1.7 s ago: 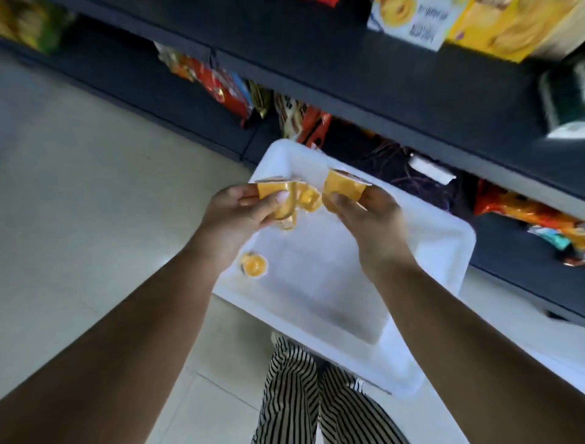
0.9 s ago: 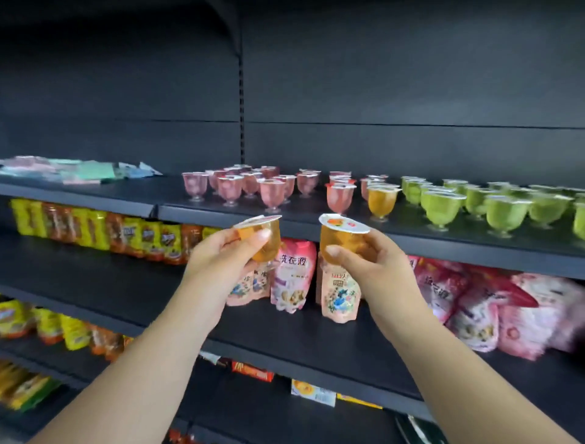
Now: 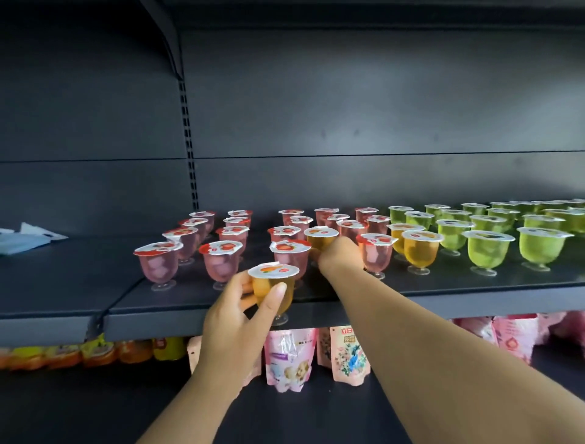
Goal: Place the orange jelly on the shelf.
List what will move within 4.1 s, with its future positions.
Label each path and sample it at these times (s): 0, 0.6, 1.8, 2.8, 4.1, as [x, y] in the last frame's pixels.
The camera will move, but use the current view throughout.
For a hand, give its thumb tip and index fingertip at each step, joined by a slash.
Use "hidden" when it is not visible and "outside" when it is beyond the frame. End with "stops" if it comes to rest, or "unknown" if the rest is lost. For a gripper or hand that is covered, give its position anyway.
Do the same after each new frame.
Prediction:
orange jelly cup: [273, 287] [354, 265] hidden hidden [350, 260]
left hand: [284, 285]/[274, 273] [367, 264]/[341, 248] outside outside [522, 321]/[528, 309]
right hand: [319, 249]/[321, 250] [408, 303]/[405, 263] outside outside [561, 306]/[567, 292]

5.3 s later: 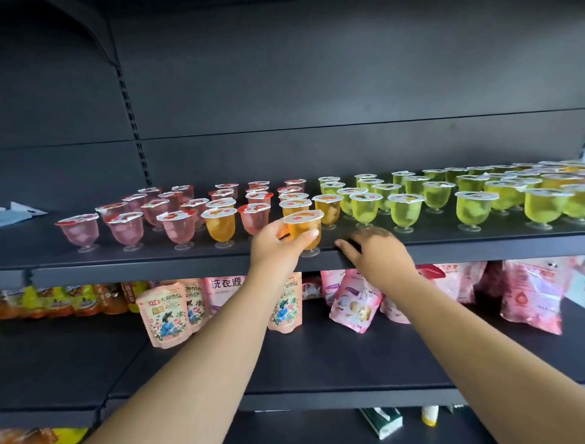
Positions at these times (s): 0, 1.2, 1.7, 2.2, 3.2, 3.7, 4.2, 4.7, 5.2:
orange jelly cup: [304, 229] hidden hidden hidden [292, 222] stops
orange jelly cup: outside outside outside outside outside outside outside [143, 234] [179, 222]
orange jelly cup: outside outside outside outside outside outside outside [196, 237] [211, 223]
left hand: [314, 226]/[311, 216] outside outside outside outside outside outside [140, 233]/[142, 223] [175, 220]/[171, 218]
right hand: [335, 236]/[350, 240] outside outside outside outside outside outside [171, 238]/[206, 213] [190, 220]/[227, 202]

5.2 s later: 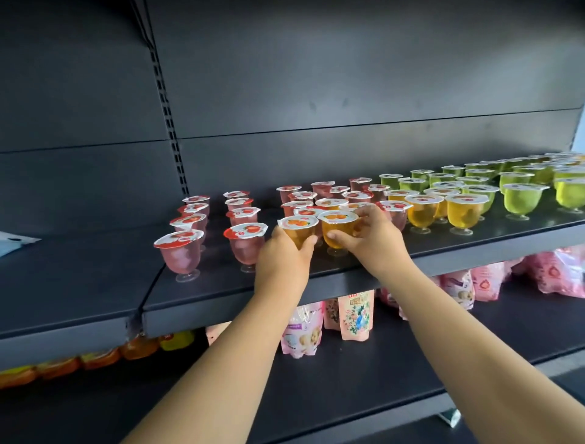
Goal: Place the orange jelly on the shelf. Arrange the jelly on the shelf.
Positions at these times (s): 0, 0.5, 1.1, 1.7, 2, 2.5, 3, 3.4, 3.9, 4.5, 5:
pink strawberry jelly cup: [194, 212] [194, 212] [194, 212] [194, 212] [194, 212] [194, 212] [194, 212] [196, 214] [179, 207] stops
left hand: [309, 228]/[286, 228] [276, 242]/[265, 225] [145, 194]/[143, 199] [208, 185]/[193, 189] [210, 196]/[202, 196] [212, 198]/[198, 200] [205, 184]/[192, 176] [209, 208]/[192, 213] [192, 199]/[196, 190] [203, 224]/[202, 213] [184, 220]/[196, 218]
right hand: [327, 226]/[354, 203] [317, 213]/[339, 186] [217, 177]/[232, 181] [222, 192]/[241, 188] [221, 197]/[229, 198] [223, 199]/[228, 196] [219, 189]/[239, 182] [228, 209]/[235, 204] [224, 202]/[228, 199] [226, 216]/[236, 210] unknown

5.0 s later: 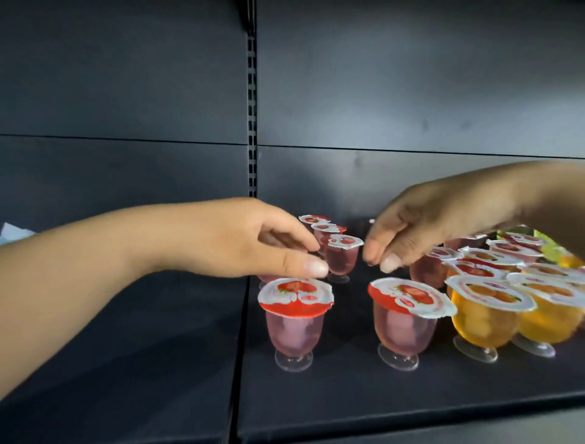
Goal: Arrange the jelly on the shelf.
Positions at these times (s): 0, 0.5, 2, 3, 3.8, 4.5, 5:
pink strawberry jelly cup: [295, 318] [282, 300] [274, 270] stops
pink strawberry jelly cup: [407, 319] [370, 292] [363, 280] stops
pink strawberry jelly cup: [385, 236] [385, 236] [385, 236] [339, 222] [287, 333] [275, 327] [275, 327]
pink strawberry jelly cup: hidden hidden [417, 245] [424, 228] [390, 313] [351, 280] [351, 280]
left hand: [346, 277]/[331, 264] [315, 303]/[321, 270] [389, 232]/[399, 211] [357, 220]/[377, 156] [311, 340]/[300, 303] [445, 236]/[406, 230] [424, 256]/[450, 238]

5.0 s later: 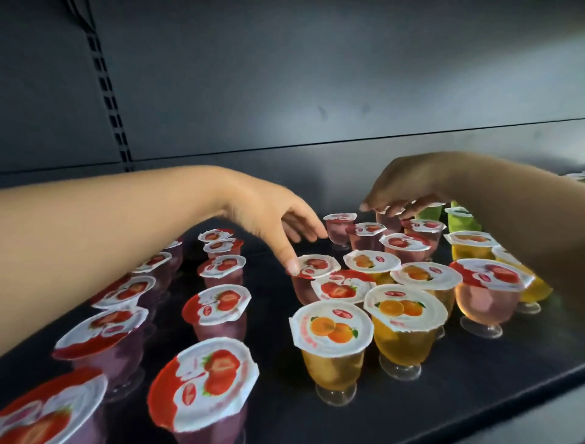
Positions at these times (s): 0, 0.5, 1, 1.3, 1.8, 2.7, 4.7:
pink strawberry jelly cup: [314, 277] [288, 259] [265, 233] [262, 235] [265, 243] stops
pink strawberry jelly cup: [340, 228] [339, 229] [296, 230] [296, 230] stops
pink strawberry jelly cup: [367, 236] [367, 236] [367, 236] [367, 236] [362, 239] [365, 238] [318, 238]
left hand: [295, 273]/[330, 245] [289, 264]/[295, 254] [279, 231]/[255, 231] [279, 229]/[253, 229] [302, 216]/[289, 200] [364, 243]/[385, 213] [398, 232]/[386, 228]
right hand: [357, 210]/[369, 211] [329, 222]/[340, 218] [290, 227]/[299, 218] [286, 227]/[301, 221] [345, 233]/[358, 230] [403, 227]/[412, 222] [405, 240]/[415, 241]

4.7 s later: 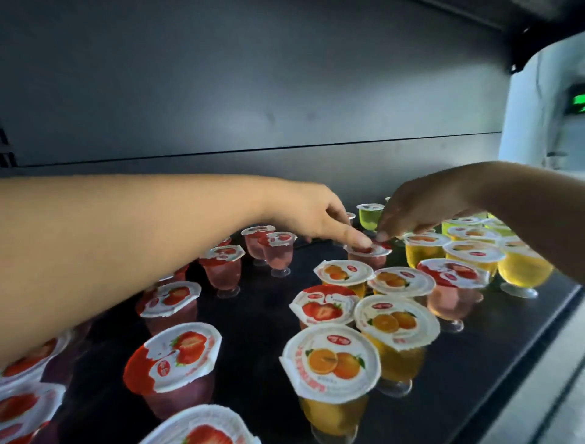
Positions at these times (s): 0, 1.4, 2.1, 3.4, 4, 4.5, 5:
orange jelly cup: [332, 380] [332, 380] [332, 380] [332, 380] [326, 363] [382, 340] [379, 333]
orange jelly cup: [396, 339] [396, 339] [396, 339] [396, 339] [380, 328] [410, 293] hidden
pink strawberry jelly cup: [368, 255] [261, 246] [250, 292] hidden hidden hidden hidden
pink strawberry jelly cup: [452, 290] [356, 213] [308, 267] hidden hidden hidden hidden
pink strawberry jelly cup: [324, 309] [324, 309] [324, 309] hidden hidden hidden [334, 328]
left hand: [373, 239]/[354, 235] [291, 236]/[274, 200] [277, 279]/[265, 254] outside/[327, 427] [375, 387]/[301, 384] [434, 348]/[375, 343] [353, 348]/[328, 275]
right hand: [376, 247]/[382, 246] [340, 201]/[341, 197] [281, 262]/[305, 255] [500, 369]/[487, 329] [393, 361]/[347, 286] [425, 309]/[387, 262] [405, 373]/[348, 294]

